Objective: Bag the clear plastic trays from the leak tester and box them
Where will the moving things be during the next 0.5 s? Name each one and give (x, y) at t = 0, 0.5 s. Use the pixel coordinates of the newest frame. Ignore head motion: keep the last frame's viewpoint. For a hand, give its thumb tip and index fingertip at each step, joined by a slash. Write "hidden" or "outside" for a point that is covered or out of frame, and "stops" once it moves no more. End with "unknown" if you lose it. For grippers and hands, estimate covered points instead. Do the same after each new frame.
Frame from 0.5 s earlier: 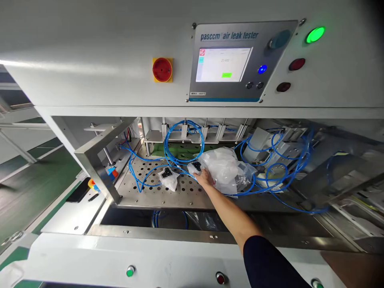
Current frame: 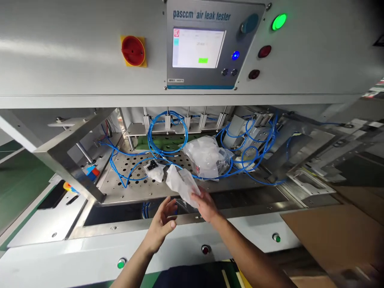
clear plastic tray: (190, 189) (226, 201)
right hand: (191, 194)/(188, 188) (241, 212)/(223, 210)

